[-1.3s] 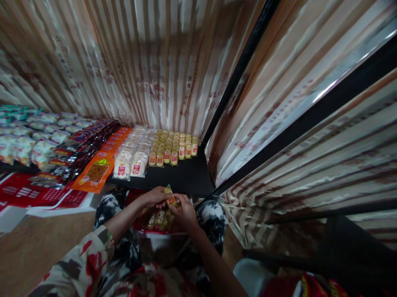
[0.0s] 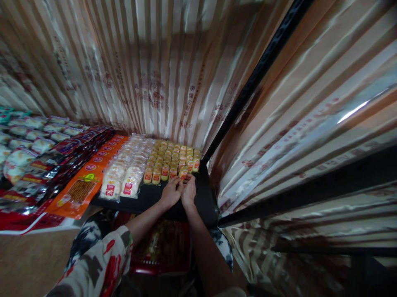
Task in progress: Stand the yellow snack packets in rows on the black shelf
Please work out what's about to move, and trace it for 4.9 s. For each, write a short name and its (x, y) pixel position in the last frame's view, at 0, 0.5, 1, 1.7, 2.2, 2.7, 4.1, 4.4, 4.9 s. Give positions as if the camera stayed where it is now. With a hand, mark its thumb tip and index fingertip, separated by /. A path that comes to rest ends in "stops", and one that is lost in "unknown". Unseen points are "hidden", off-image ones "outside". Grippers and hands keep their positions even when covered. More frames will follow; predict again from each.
yellow snack packet: hidden hidden hidden hidden hidden (162, 240) (190, 189) (191, 180) (190, 173)
left hand: (181, 186)/(184, 180) (181, 186)/(185, 181) (178, 191)/(184, 188) (154, 247)/(160, 244) (154, 253)/(158, 247) (156, 246)/(155, 239) (183, 200)/(188, 192) (189, 194)/(194, 187) (189, 187)/(192, 181)
right hand: (182, 181)/(186, 176) (183, 182)/(182, 179) (181, 186)/(178, 182) (163, 244)/(164, 238) (162, 243)/(163, 241) (169, 233)/(168, 241) (191, 194)/(194, 188) (193, 185)/(195, 178) (192, 178)/(193, 174)

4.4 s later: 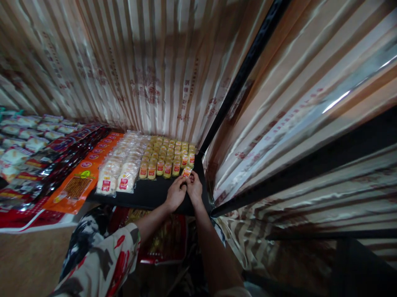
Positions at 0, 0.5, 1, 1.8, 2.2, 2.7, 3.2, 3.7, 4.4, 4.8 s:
left hand: (184, 186)/(188, 179) (184, 181)/(187, 175) (185, 180)/(188, 174) (178, 191)/(184, 186) (157, 227)/(164, 227) unknown
right hand: (188, 178)/(190, 172) (187, 171)/(188, 168) (187, 171)/(187, 171) (186, 184)/(187, 180) (166, 220)/(163, 219) (168, 230)/(166, 223) unknown

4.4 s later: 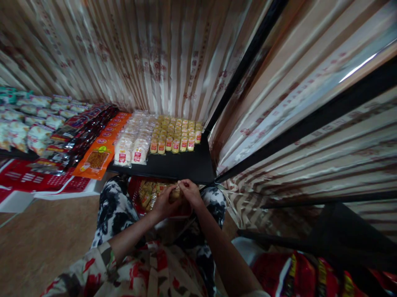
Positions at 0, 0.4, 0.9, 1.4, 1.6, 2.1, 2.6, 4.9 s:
yellow snack packet: (176, 194) (179, 184) (183, 176) (195, 162) (200, 153) (202, 140) (199, 140) (198, 141)
left hand: (178, 202)/(178, 187) (178, 182)/(178, 185) (182, 166)/(179, 177) (195, 157)/(194, 164) (198, 153)/(198, 155) (199, 148)/(200, 147) (197, 149)/(199, 147) (164, 195)/(167, 195)
right hand: (179, 182)/(179, 184) (184, 180)/(180, 182) (183, 181)/(183, 175) (194, 167)/(197, 160) (199, 159)/(203, 154) (201, 146)/(204, 144) (199, 144)/(201, 143) (167, 192)/(162, 193)

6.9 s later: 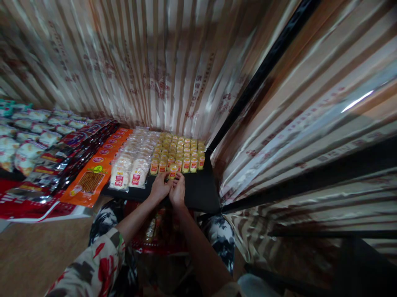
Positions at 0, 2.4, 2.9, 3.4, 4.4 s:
yellow snack packet: hidden hidden hidden (158, 222) (171, 209)
left hand: (169, 181)/(170, 172) (150, 230)/(152, 228) (152, 230)/(153, 229) unknown

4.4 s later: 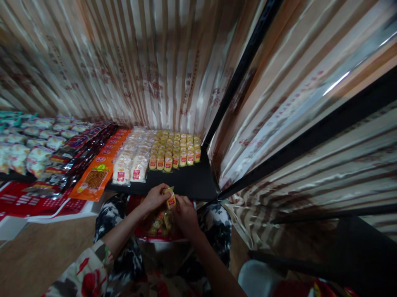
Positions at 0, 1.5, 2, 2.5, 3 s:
yellow snack packet: (170, 198) (176, 165) stops
left hand: (171, 193)/(170, 192) (169, 174)/(172, 165) stops
right hand: (173, 205)/(173, 197) (176, 165)/(179, 160) (176, 164)/(179, 159) (176, 165)/(178, 164) (176, 165)/(177, 164)

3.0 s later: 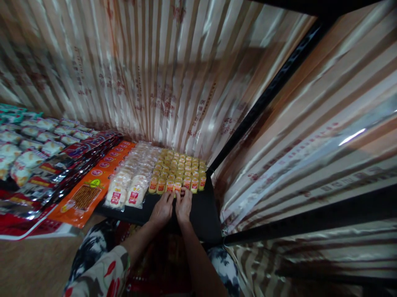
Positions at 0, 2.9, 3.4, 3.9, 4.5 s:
left hand: (170, 204)/(176, 193) (163, 242)/(163, 236) unknown

